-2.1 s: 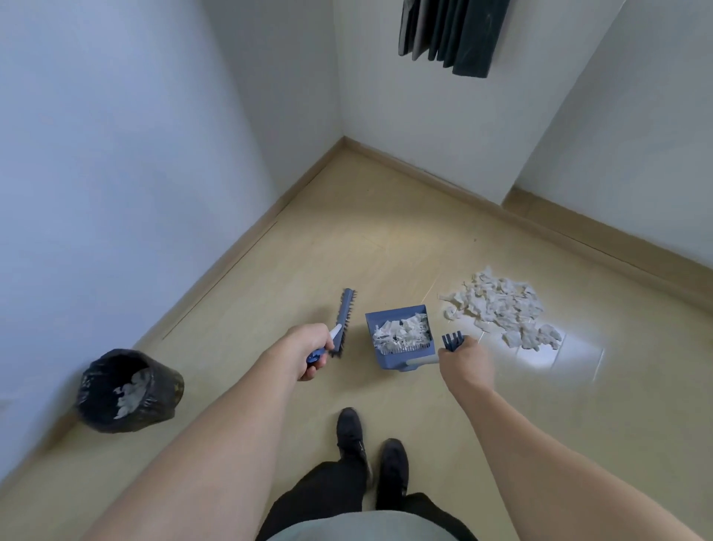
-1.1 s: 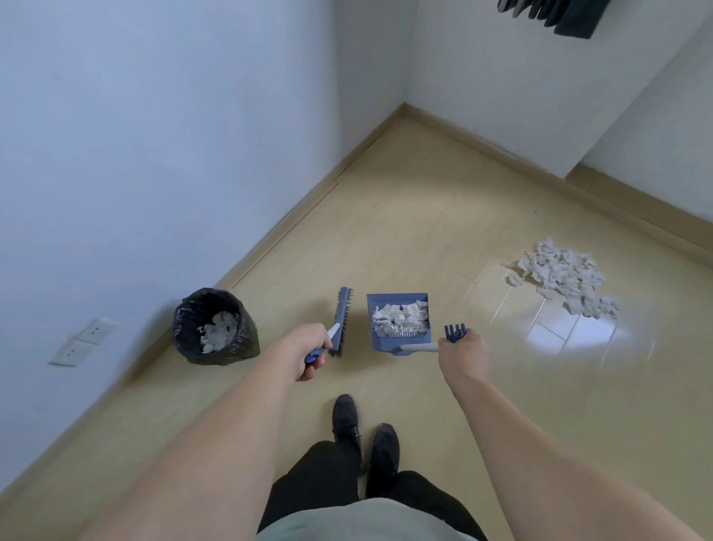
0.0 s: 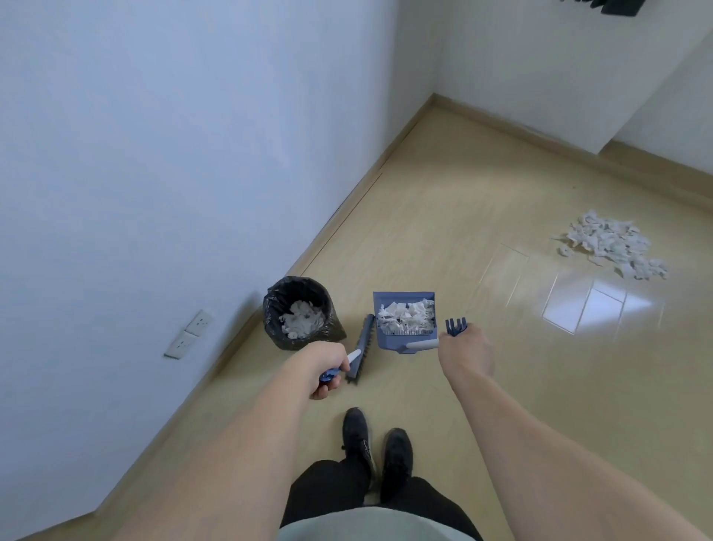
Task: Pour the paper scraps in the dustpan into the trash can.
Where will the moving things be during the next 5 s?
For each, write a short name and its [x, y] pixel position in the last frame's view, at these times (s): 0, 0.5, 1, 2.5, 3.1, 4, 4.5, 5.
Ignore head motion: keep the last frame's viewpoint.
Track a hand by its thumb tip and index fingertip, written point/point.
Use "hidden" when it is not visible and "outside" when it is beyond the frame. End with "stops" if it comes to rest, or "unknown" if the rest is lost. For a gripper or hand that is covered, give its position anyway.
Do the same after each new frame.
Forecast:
blue broom with white handle: [360, 350] [260, 383] [173, 393] [145, 399] [147, 402] stops
blue long-handled dustpan: [405, 321] [324, 336] [265, 319] [167, 314] [161, 314] [153, 314] [160, 307] [147, 300]
bunch of white paper scraps: [405, 317] [384, 319] [376, 293] [307, 286] [301, 296] [304, 302] [297, 308] [289, 319]
left hand: [343, 370]/[339, 374] [228, 384]/[229, 386] [155, 384]/[161, 391] [115, 359]/[118, 356] [116, 363]/[114, 362] [120, 360]/[121, 365] [118, 364]/[123, 370] [125, 368]/[129, 369]
right hand: [450, 336]/[451, 338] [363, 357]/[370, 360] [306, 358]/[306, 359] [226, 350]/[219, 344] [224, 351]/[223, 352] [218, 349]/[216, 354] [226, 370]/[227, 375] [222, 374]/[227, 377]

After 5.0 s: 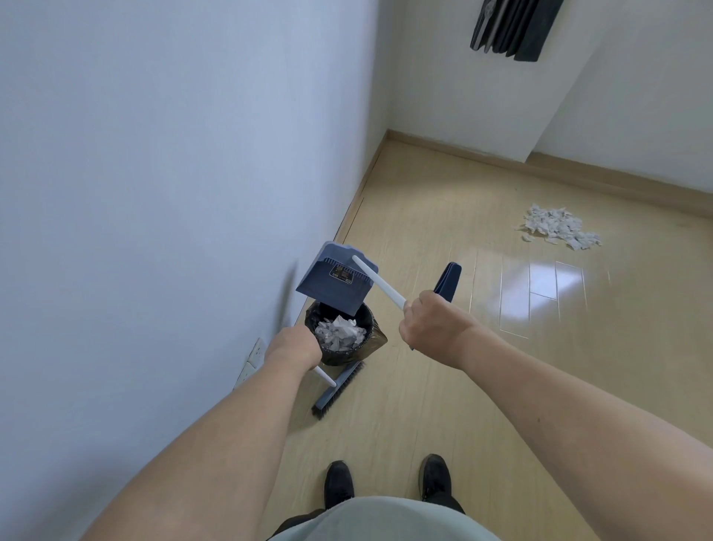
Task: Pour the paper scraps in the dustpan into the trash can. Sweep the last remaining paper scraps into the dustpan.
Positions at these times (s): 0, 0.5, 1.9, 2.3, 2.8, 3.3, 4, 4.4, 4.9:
blue broom with white handle: [334, 387] [338, 387] [507, 347] [558, 282] [571, 221] [608, 195] [647, 144] [648, 129] [712, 136]
blue long-handled dustpan: [338, 279] [347, 274] [562, 316] [603, 277] [613, 213] [655, 193] [703, 160] [699, 140] outside
left hand: [304, 357]/[308, 357] [310, 351]/[316, 353] [506, 331]/[504, 328] [556, 282]/[556, 287] [576, 213]/[576, 214] [611, 192]/[612, 193] [651, 158]/[652, 160] [659, 149]/[665, 142] outside
right hand: [434, 317]/[431, 324] [426, 309]/[420, 312] [624, 313]/[619, 306] [663, 276]/[656, 271] [670, 209]/[664, 207] [710, 196]/[709, 193] outside outside outside

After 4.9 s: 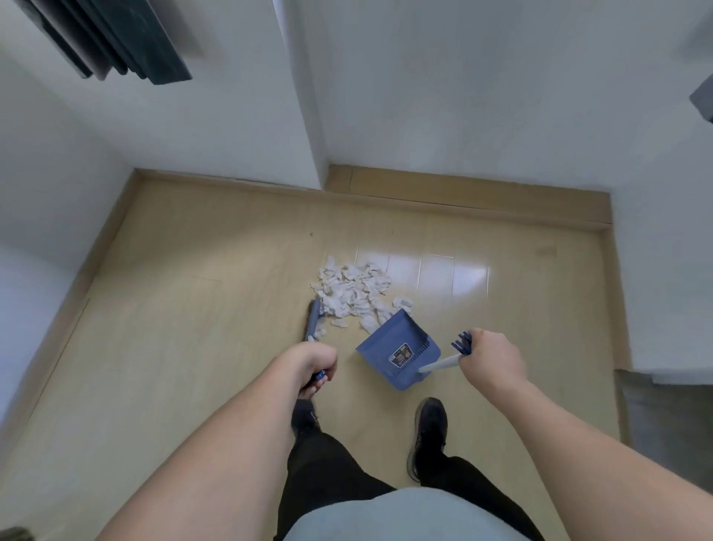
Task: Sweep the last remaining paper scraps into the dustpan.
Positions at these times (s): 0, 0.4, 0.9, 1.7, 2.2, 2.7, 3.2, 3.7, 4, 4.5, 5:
blue broom with white handle: [311, 328] [394, 348] [398, 335] [407, 331] [428, 339] [444, 331] [462, 330] [477, 291] [486, 289] [486, 299] [481, 318]
blue long-handled dustpan: [399, 350] [464, 357] [466, 349] [486, 359] [481, 356] [477, 349] [504, 349] [513, 336] [512, 327] [530, 346] [517, 341]
bunch of white paper scraps: [359, 293] [359, 293] [359, 293] [359, 293] [359, 293] [448, 289] [463, 298] [523, 319] [516, 314] [520, 342] [505, 337]
left hand: [322, 379]/[325, 377] [370, 388]/[370, 382] [389, 375]/[392, 373] [408, 366]/[412, 372] [423, 379]/[424, 381] [420, 349]/[410, 347] [438, 358]/[429, 359] [448, 314]/[436, 314] [462, 308]/[454, 308] [451, 336]/[438, 335] [457, 352]/[450, 355]
right hand: [477, 355]/[470, 353] [520, 352]/[513, 351] [526, 359]/[523, 359] [558, 368]/[555, 368] [539, 365]/[532, 360] [541, 361]/[532, 354] [570, 372]/[561, 366] [565, 356]/[555, 349] [559, 339]/[552, 333] [586, 352]/[576, 349] [571, 353]/[561, 346]

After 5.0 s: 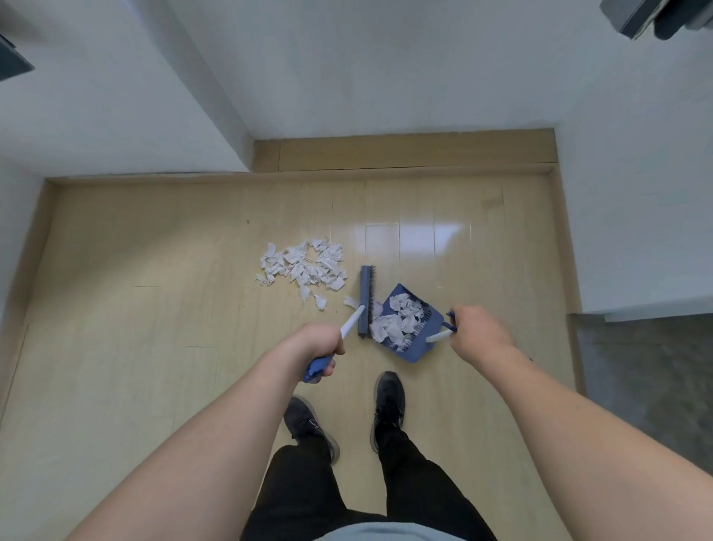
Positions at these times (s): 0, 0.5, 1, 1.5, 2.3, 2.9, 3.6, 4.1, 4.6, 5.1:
blue broom with white handle: [363, 307] [304, 283] [325, 302] [319, 296] [344, 260] [341, 274] [357, 282] [373, 290] [383, 303] [345, 270]
blue long-handled dustpan: [410, 323] [378, 317] [369, 315] [370, 312] [388, 307] stops
bunch of white paper scraps: [397, 321] [370, 311] [361, 305] [360, 298] [380, 297] [373, 305] [379, 305] [386, 307] [392, 315] [386, 313]
left hand: [336, 350]/[333, 353] [272, 344]/[269, 346] [269, 359]/[262, 360] [299, 341]/[296, 340] [314, 298]/[316, 299] [276, 304]/[278, 306] [320, 328]/[314, 330] [331, 332]/[324, 330] [342, 334]/[334, 328] [317, 309]/[310, 309]
right hand: [462, 329]/[455, 322] [425, 327]/[417, 321] [415, 318]/[411, 311] [418, 316]/[412, 311] [433, 325]/[428, 318] [425, 320]/[421, 314] [428, 322]/[425, 316] [429, 320]/[425, 314] [431, 320]/[429, 317] [427, 320]/[423, 314]

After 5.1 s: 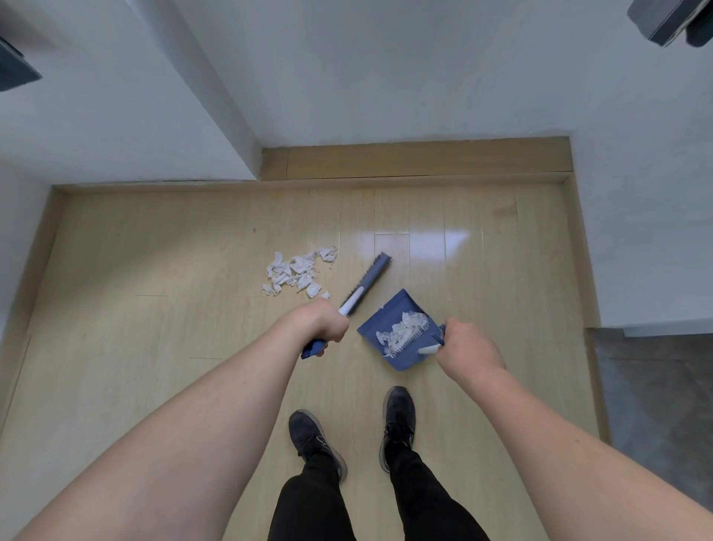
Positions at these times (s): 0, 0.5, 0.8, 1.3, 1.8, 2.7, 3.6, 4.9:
blue broom with white handle: [361, 289] [406, 308] [381, 294] [404, 330] [336, 323] [119, 469] outside outside
blue long-handled dustpan: [401, 330] [405, 330] [403, 329] [405, 339] [366, 348] [177, 484] outside outside
bunch of white paper scraps: [402, 332] [407, 334] [406, 331] [411, 342] [368, 351] [179, 486] outside outside
left hand: [332, 332]/[323, 331] [339, 353]/[329, 354] [336, 346]/[326, 344] [347, 377]/[335, 376] [291, 402]/[283, 400] outside outside outside
right hand: [450, 344]/[445, 338] [451, 342]/[446, 334] [451, 343]/[446, 336] [455, 358]/[455, 358] [423, 376]/[420, 377] [238, 483]/[234, 479] outside outside

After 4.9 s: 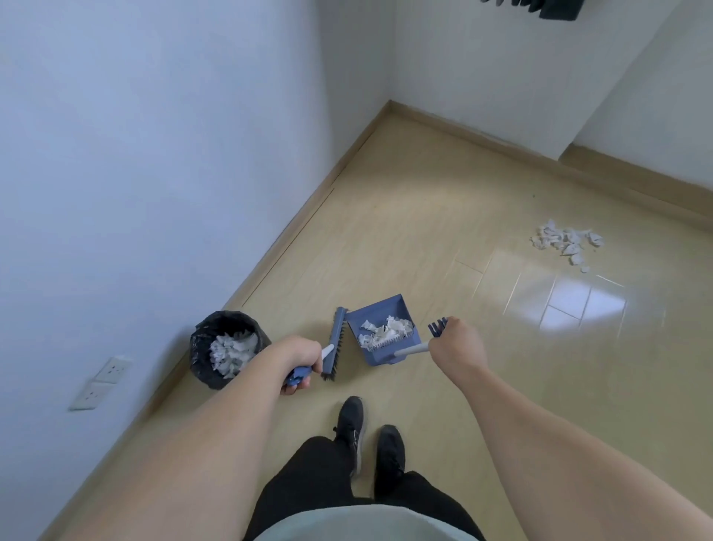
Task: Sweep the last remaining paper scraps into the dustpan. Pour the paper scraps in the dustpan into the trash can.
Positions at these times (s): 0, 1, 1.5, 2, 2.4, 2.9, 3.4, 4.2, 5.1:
blue broom with white handle: [332, 346] [161, 502] [49, 534] outside outside outside outside outside outside
blue long-handled dustpan: [383, 330] [233, 447] [124, 452] [20, 424] outside outside outside outside outside
bunch of white paper scraps: [385, 331] [233, 449] [126, 456] [22, 429] outside outside outside outside outside
left hand: [314, 370]/[307, 373] [129, 519]/[127, 515] [21, 526]/[37, 527] outside/[2, 483] outside outside outside outside outside
right hand: [446, 342]/[441, 336] [290, 486]/[294, 484] [181, 537]/outside outside/[88, 537] [44, 514]/[59, 487] [24, 513]/[41, 486] [5, 509]/[23, 486] outside/[5, 488] outside

